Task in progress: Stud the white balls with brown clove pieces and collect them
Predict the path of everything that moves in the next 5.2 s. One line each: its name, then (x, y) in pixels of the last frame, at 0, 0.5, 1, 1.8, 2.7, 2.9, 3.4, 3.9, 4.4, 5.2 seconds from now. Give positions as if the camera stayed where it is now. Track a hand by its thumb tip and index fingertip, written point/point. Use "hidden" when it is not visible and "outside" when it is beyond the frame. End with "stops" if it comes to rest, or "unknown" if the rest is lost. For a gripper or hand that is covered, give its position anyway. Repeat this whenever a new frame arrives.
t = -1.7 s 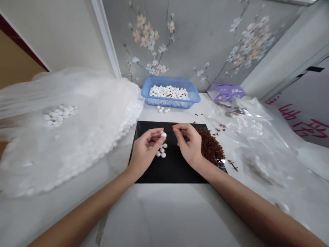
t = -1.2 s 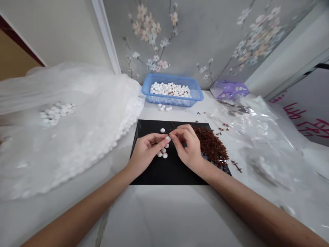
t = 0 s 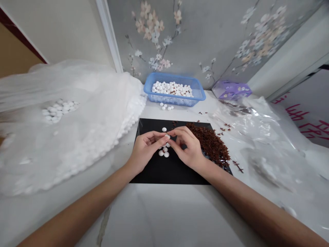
white ball: (168, 137) (167, 136) (167, 135) (172, 152) (177, 150) stops
white ball: hidden hidden hidden hidden (166, 105) (168, 115) (168, 139) (168, 139) (168, 138) (166, 138)
brown clove piece: hidden hidden hidden hidden (181, 122) (182, 123) (171, 134) (171, 138) (170, 137) (167, 137)
left hand: (168, 138)/(167, 137) (168, 138)/(167, 136) (166, 135)/(166, 132) (175, 151)/(172, 152) (167, 108)/(166, 108) (170, 118)/(166, 116) (169, 140)/(170, 136) (168, 140)/(169, 139) (169, 139)/(169, 138) (167, 138)/(167, 139)
right hand: (170, 141)/(168, 136) (170, 140)/(168, 138) (180, 130)/(179, 126) (179, 130)/(176, 130) (185, 123)/(180, 123) (186, 123)/(183, 125) (176, 136)/(172, 136) (175, 139)/(171, 139) (170, 144)/(170, 138) (170, 142)/(167, 139)

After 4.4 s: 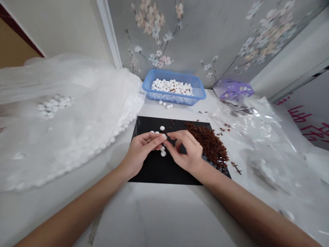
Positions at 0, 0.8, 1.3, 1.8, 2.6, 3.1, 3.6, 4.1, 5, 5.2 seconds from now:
white ball: (164, 137) (162, 137) (163, 136) (158, 133) (145, 134) stops
white ball: hidden hidden hidden hidden hidden hidden (174, 109) (160, 137) (162, 140) (162, 140)
brown clove piece: hidden hidden hidden hidden hidden hidden (183, 120) (170, 129) (165, 137) (165, 137)
left hand: (165, 138)/(165, 138) (163, 137)/(163, 138) (163, 136)/(163, 139) (156, 130)/(157, 137) (150, 123)/(151, 123) (164, 107)/(167, 105) (175, 111)/(174, 109) (161, 138)/(161, 133) (163, 141)/(164, 137) (163, 141)/(164, 137)
right hand: (167, 143)/(167, 137) (166, 141)/(163, 138) (168, 144)/(165, 137) (184, 127)/(180, 123) (187, 122)/(183, 121) (182, 126)/(179, 127) (186, 123)/(182, 121) (172, 130)/(172, 131) (166, 137)/(169, 141) (165, 137)/(169, 141)

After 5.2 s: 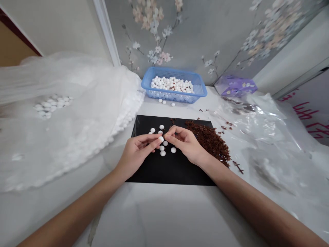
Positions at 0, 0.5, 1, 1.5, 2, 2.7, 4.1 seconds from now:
white ball: (161, 139) (162, 140) (161, 146) hidden hidden hidden hidden
white ball: hidden hidden hidden hidden (159, 100) (163, 131) (168, 137)
brown clove piece: hidden hidden hidden hidden (173, 123) (178, 120) (183, 120)
left hand: (163, 141)/(164, 136) (162, 143)/(164, 137) (164, 148)/(163, 147) (160, 138)/(162, 132) (160, 100)/(160, 100) (166, 135)/(164, 131) (168, 138)/(169, 138)
right hand: (164, 137)/(168, 140) (164, 139)/(169, 141) (176, 126)/(172, 121) (176, 126)/(171, 124) (177, 125)/(173, 126) (182, 122)/(179, 124) (185, 121)/(184, 123)

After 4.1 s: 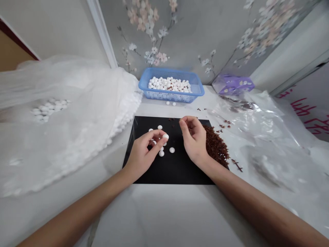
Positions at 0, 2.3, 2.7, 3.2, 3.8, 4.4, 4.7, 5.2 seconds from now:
white ball: (166, 137) (284, 177) hidden hidden hidden hidden hidden hidden
white ball: hidden hidden hidden hidden (171, 100) (165, 143) (162, 141) (163, 139)
brown clove piece: (180, 120) hidden hidden hidden (178, 118) (175, 125) (169, 132) (166, 136)
left hand: (166, 138)/(167, 138) (284, 177)/(278, 181) (269, 187)/(296, 190) (165, 94)/(164, 98) (174, 100)/(169, 104) (166, 141)/(166, 142) (164, 140)/(163, 141) (161, 138)/(164, 143)
right hand: (182, 121)/(181, 123) (175, 119)/(171, 120) (169, 124)/(166, 124) (169, 127)/(165, 129) (179, 122)/(176, 124) (178, 129)/(175, 130) (173, 134)/(170, 136) (168, 138)/(165, 139)

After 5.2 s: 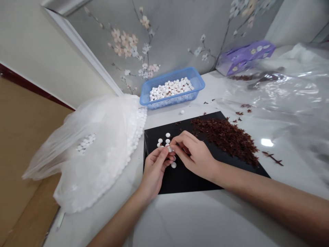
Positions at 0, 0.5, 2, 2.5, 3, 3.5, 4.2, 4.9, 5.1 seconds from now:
white ball: (170, 149) (168, 148) (162, 150) (154, 139) hidden hidden hidden hidden hidden
white ball: (182, 112) (182, 112) (182, 112) (182, 112) (182, 112) (172, 119) (175, 136) stops
brown clove piece: hidden hidden hidden (180, 124) (181, 123) (182, 121) (179, 130) (176, 134) (174, 134)
left hand: (167, 148)/(172, 152) (165, 146)/(170, 151) (166, 150)/(161, 147) (158, 140)/(158, 137) (178, 117)/(179, 111) (174, 121)/(171, 114) (175, 137)/(172, 134) (173, 136)/(171, 138) (172, 136)/(170, 138)
right hand: (173, 147)/(171, 148) (171, 152)/(168, 148) (181, 130)/(179, 132) (184, 128)/(179, 126) (188, 125)/(177, 118) (187, 124)/(184, 124) (183, 131)/(181, 132) (180, 137)/(176, 136) (177, 140)/(174, 135)

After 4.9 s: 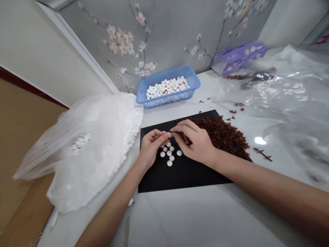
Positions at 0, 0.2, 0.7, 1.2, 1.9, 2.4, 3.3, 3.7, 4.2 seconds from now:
white ball: (131, 202) (131, 202) (131, 202) (131, 202) (132, 202) (148, 189) hidden hidden hidden
white ball: (169, 134) (169, 134) (167, 134) (159, 126) (155, 134) stops
left hand: (169, 134)/(166, 136) (167, 134)/(165, 136) (168, 134)/(166, 136) (154, 124)/(155, 122) (130, 215)/(139, 211) (141, 199)/(149, 194) (180, 171)/(174, 140) (178, 160)/(176, 153) (174, 151)/(170, 150)
right hand: (175, 135)/(171, 134) (172, 138)/(169, 133) (172, 137)/(168, 135) (173, 136)/(172, 125) (177, 134)/(174, 128) (179, 133)/(174, 127) (186, 131)/(181, 133) stops

